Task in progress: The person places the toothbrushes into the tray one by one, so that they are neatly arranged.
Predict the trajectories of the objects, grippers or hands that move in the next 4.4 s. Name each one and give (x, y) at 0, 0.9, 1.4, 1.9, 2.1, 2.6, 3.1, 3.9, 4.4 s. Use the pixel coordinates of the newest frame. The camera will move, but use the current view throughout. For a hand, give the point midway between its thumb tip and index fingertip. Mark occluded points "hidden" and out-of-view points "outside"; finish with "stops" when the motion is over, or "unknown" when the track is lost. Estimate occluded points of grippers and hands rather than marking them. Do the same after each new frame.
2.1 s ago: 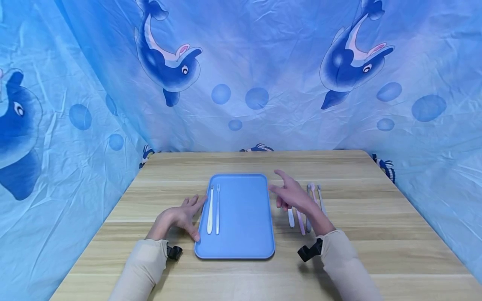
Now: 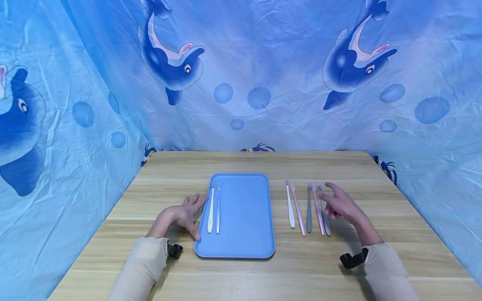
light gray toothbrush: (324, 211) (324, 211) (324, 211) (324, 211) (326, 211) (330, 211) (332, 211) stops
right hand: (320, 188) (323, 200) (323, 204) (324, 206) (325, 207) (329, 208) (329, 208) (330, 208) (330, 204)

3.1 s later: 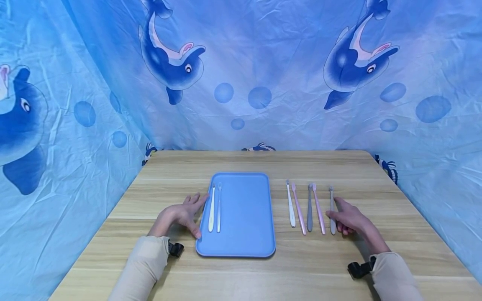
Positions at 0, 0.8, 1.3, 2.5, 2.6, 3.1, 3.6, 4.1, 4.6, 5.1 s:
light gray toothbrush: (332, 211) (334, 211) (334, 208) (314, 192) (312, 190) (301, 186) (293, 185) (281, 187) (268, 188) (256, 192)
right hand: (329, 208) (331, 208) (330, 203) (310, 186) (308, 185) (298, 181) (287, 179) (276, 180) (261, 181) (249, 184)

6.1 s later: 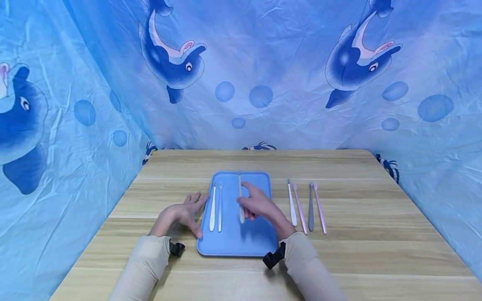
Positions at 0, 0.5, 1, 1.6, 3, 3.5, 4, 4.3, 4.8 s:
light gray toothbrush: (240, 197) (234, 201) (230, 203) (228, 206) (227, 210) stops
right hand: (234, 191) (227, 195) (223, 197) (220, 201) (222, 204) (224, 200) (227, 195) (233, 193) (244, 187)

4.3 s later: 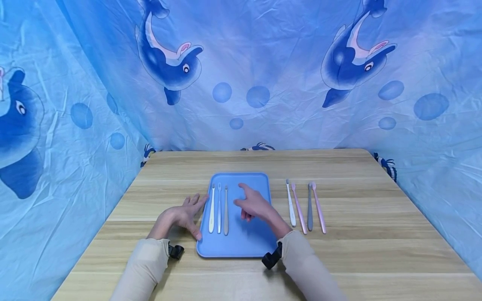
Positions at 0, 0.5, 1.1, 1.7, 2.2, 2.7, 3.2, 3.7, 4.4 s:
right hand: (231, 193) (242, 187) (257, 183) (278, 179) (293, 179) (310, 181) (320, 190) (319, 198) (319, 205)

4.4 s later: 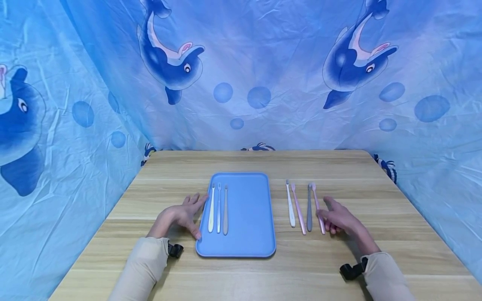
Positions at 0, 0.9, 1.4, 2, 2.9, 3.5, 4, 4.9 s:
pink toothbrush: (319, 209) (321, 209) (321, 209) (322, 208) (320, 201) (313, 193) (306, 190) (282, 185)
right hand: (319, 206) (316, 208) (317, 208) (318, 207) (315, 199) (309, 192) (301, 188) (277, 182)

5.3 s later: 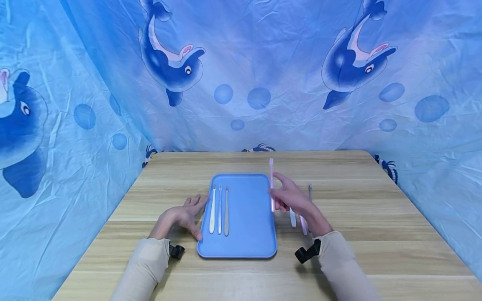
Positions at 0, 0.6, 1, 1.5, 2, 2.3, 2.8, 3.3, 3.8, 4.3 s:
pink toothbrush: (272, 185) (261, 188) (252, 191) (244, 194) (238, 197) (235, 199) (234, 203) (233, 206) stops
right hand: (266, 182) (254, 185) (245, 188) (236, 192) (230, 195) (228, 198) (228, 202) (225, 205) (224, 208) (227, 205)

